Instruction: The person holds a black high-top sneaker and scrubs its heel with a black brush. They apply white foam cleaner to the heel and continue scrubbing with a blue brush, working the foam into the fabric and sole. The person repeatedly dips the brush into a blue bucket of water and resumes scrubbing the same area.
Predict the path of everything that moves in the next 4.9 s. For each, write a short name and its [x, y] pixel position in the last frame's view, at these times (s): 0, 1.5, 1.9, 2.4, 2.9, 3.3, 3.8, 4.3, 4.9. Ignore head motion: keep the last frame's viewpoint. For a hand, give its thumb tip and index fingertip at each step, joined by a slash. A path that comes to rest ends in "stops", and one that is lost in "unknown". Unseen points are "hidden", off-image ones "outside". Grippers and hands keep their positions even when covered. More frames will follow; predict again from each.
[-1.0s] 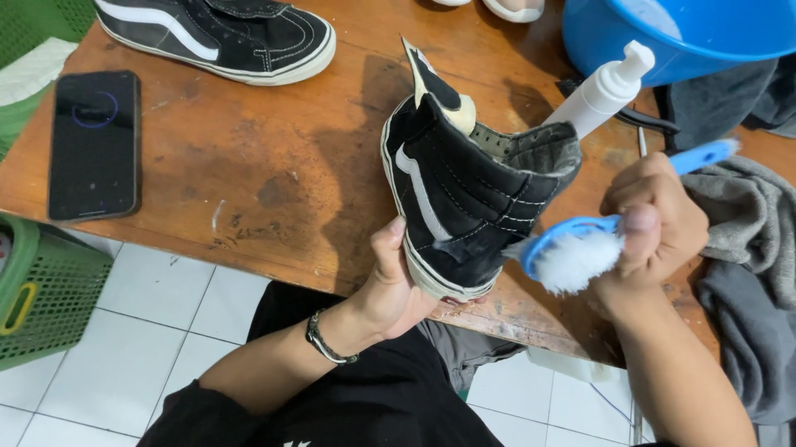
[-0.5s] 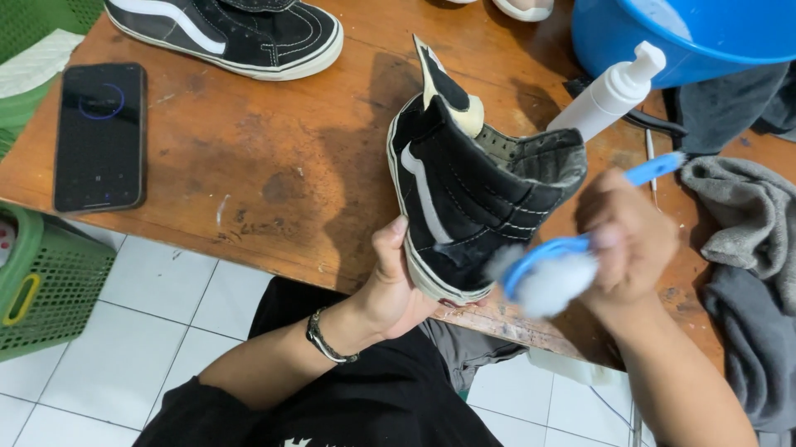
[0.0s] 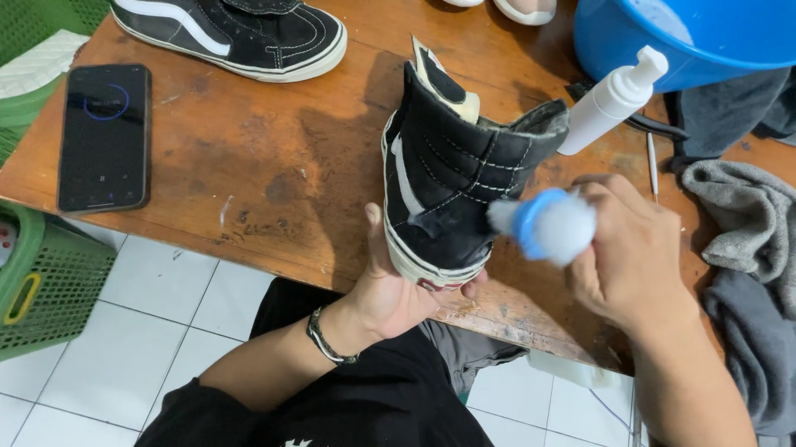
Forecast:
black high-top sneaker: [454, 180] [416, 165] [411, 160] [412, 162] [443, 170] [449, 177] [449, 177] [461, 184] [464, 179]
blue brush with white bristles: [562, 227] [590, 213] [557, 229] [563, 239] [593, 204] [597, 213] [588, 253] [594, 250] [584, 269]
left hand: [371, 207]/[482, 236] [413, 237]/[449, 186] [406, 231]/[450, 192] [407, 231]/[455, 197] [413, 236]/[473, 206] [410, 232]/[475, 198] [402, 230]/[469, 201] [402, 220]/[471, 192] [390, 203]/[464, 190]
right hand: [571, 231]/[575, 216] [588, 238]/[607, 229] [560, 248]/[577, 238] [567, 243]/[586, 235] [599, 231]/[607, 218] [610, 233]/[623, 217] [594, 266]/[613, 255] [601, 255]/[619, 251] [576, 289]/[603, 267]

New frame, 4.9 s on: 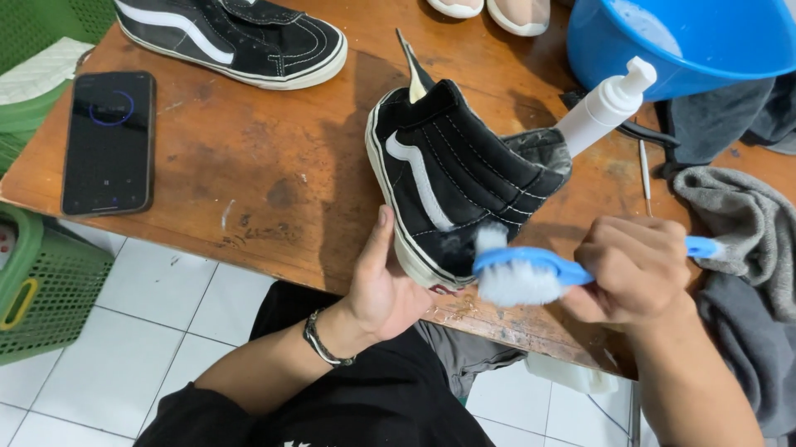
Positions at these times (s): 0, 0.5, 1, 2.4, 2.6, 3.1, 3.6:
blue brush with white bristles: [575, 271] [580, 272] [532, 281] [522, 291] [506, 282] [507, 294] [543, 260]
left hand: [385, 208]/[458, 195] [376, 204]/[453, 203] [374, 203]/[448, 188] [373, 201]/[441, 223] [375, 198]/[447, 200] [379, 199]/[444, 197] [365, 204]/[449, 267]
right hand: [567, 289]/[594, 268] [562, 294]/[596, 284] [530, 299]/[559, 283] [511, 305]/[549, 287] [498, 300]/[541, 288] [502, 306]/[534, 301] [544, 281]/[553, 271]

